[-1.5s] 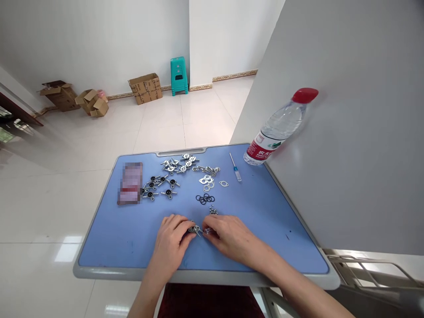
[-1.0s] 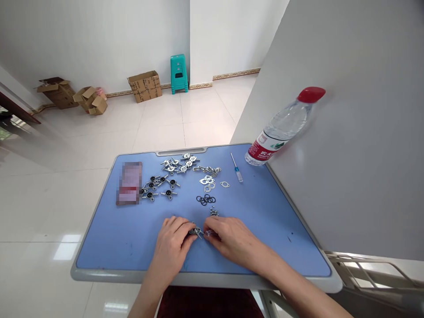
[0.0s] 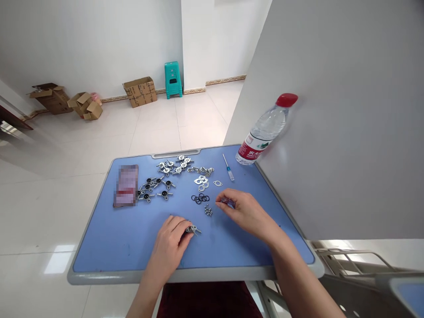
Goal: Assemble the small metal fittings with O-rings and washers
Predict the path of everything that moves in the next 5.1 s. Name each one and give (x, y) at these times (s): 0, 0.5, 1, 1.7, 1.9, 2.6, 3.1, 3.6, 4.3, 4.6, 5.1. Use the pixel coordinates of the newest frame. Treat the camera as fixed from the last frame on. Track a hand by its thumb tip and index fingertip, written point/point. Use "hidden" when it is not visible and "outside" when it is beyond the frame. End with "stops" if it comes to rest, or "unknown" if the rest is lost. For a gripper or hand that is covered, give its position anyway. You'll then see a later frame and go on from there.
small purple-handled screwdriver: (226, 201) hidden hidden (206, 221) (203, 222) (202, 220) (206, 207) (199, 217) (202, 219) (202, 220) (200, 222)
right hand: (219, 203)/(217, 207) (212, 202)/(206, 204) (216, 204)/(211, 206) (201, 224)/(195, 229) (201, 226)/(193, 230) (196, 225)/(198, 231) (201, 204)/(200, 218) (198, 212)/(198, 222) (198, 223)/(197, 230) (196, 226)/(187, 220) (202, 224)/(189, 222)

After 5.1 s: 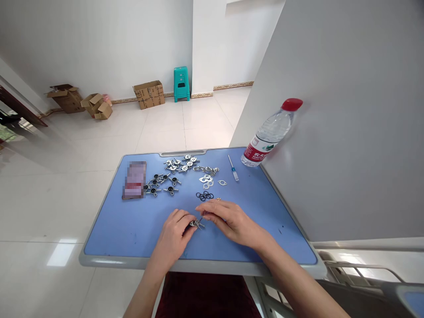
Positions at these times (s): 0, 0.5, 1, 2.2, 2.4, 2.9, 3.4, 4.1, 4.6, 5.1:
small purple-handled screwdriver: (205, 213) (203, 215) (210, 214) (205, 217) (205, 217) (211, 214) (203, 202) (229, 197) hidden hidden
left hand: (194, 225)/(199, 223) (195, 225)/(199, 223) (196, 225)/(200, 223) (196, 226)/(200, 225) (196, 225)/(200, 224) (196, 225)/(198, 224) (193, 232)/(196, 232) (194, 218)/(201, 217) (193, 221)/(200, 222) (193, 221)/(200, 222)
right hand: (206, 215)/(194, 213) (204, 218)/(191, 211) (202, 218)/(197, 215) (204, 221)/(192, 211) (204, 220)/(193, 213) (205, 216)/(199, 213) (206, 198)/(199, 196) (226, 187)/(217, 186) (218, 195)/(212, 199) (219, 202)/(214, 206)

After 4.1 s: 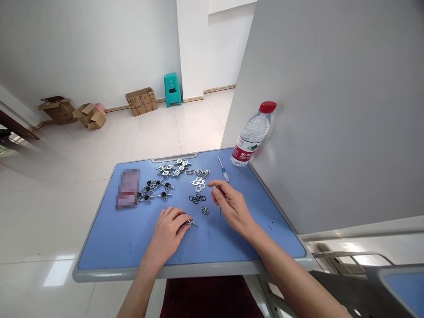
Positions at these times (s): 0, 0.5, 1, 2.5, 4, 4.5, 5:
small purple-handled screwdriver: (219, 199) hidden hidden hidden hidden (201, 218) (204, 216)
right hand: (214, 189)/(207, 189) (208, 198)/(203, 202) (211, 204)/(207, 208) (214, 206)/(209, 212) (194, 220)/(193, 225) stops

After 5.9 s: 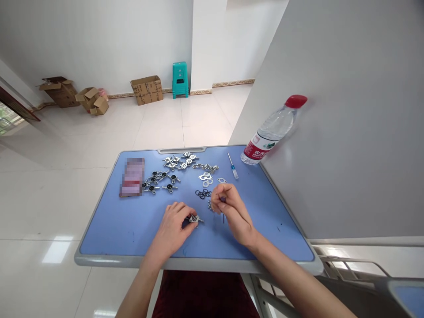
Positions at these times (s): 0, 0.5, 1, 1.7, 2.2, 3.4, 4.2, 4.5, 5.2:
small purple-handled screwdriver: (223, 204) (225, 203) (207, 192) (219, 191) (212, 201) (205, 211) (206, 210) (204, 212) (202, 216)
left hand: (194, 222)/(197, 221) (199, 215)/(201, 210) (193, 206)/(195, 216) (194, 221)/(197, 219) (194, 220)/(199, 222) (193, 220)/(195, 223) stops
right hand: (217, 198)/(215, 196) (231, 189)/(229, 181) (199, 196)/(200, 195) (217, 189)/(217, 191) (207, 205)/(206, 209) (203, 210)/(192, 204) (202, 210)/(196, 208) (205, 210)/(191, 203) (202, 217)/(192, 215)

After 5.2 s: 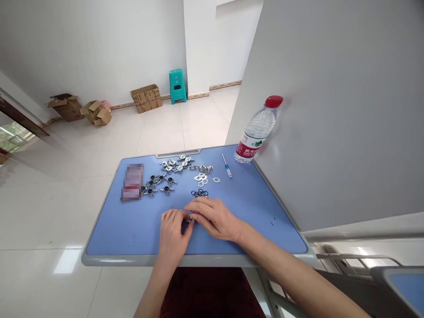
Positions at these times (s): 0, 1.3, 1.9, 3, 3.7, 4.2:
right hand: (193, 214)/(185, 213) (194, 212)/(189, 208) (199, 213)/(186, 205) (193, 207)/(187, 201) (190, 205)/(188, 202) (194, 207)/(183, 200)

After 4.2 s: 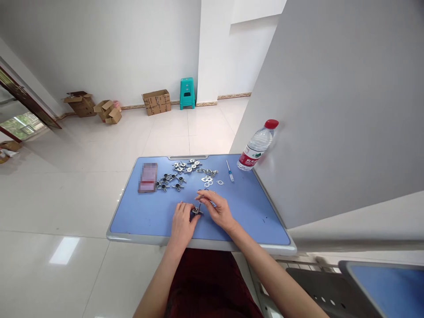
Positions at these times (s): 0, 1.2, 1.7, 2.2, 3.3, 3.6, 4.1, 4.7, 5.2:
right hand: (203, 199)/(195, 193) (200, 201)/(194, 199) (200, 202)/(193, 199) (189, 200)/(182, 200) (192, 199)/(185, 196) (194, 198)/(188, 197) (192, 198)/(192, 199) (195, 199)/(184, 196) (193, 199)/(188, 199)

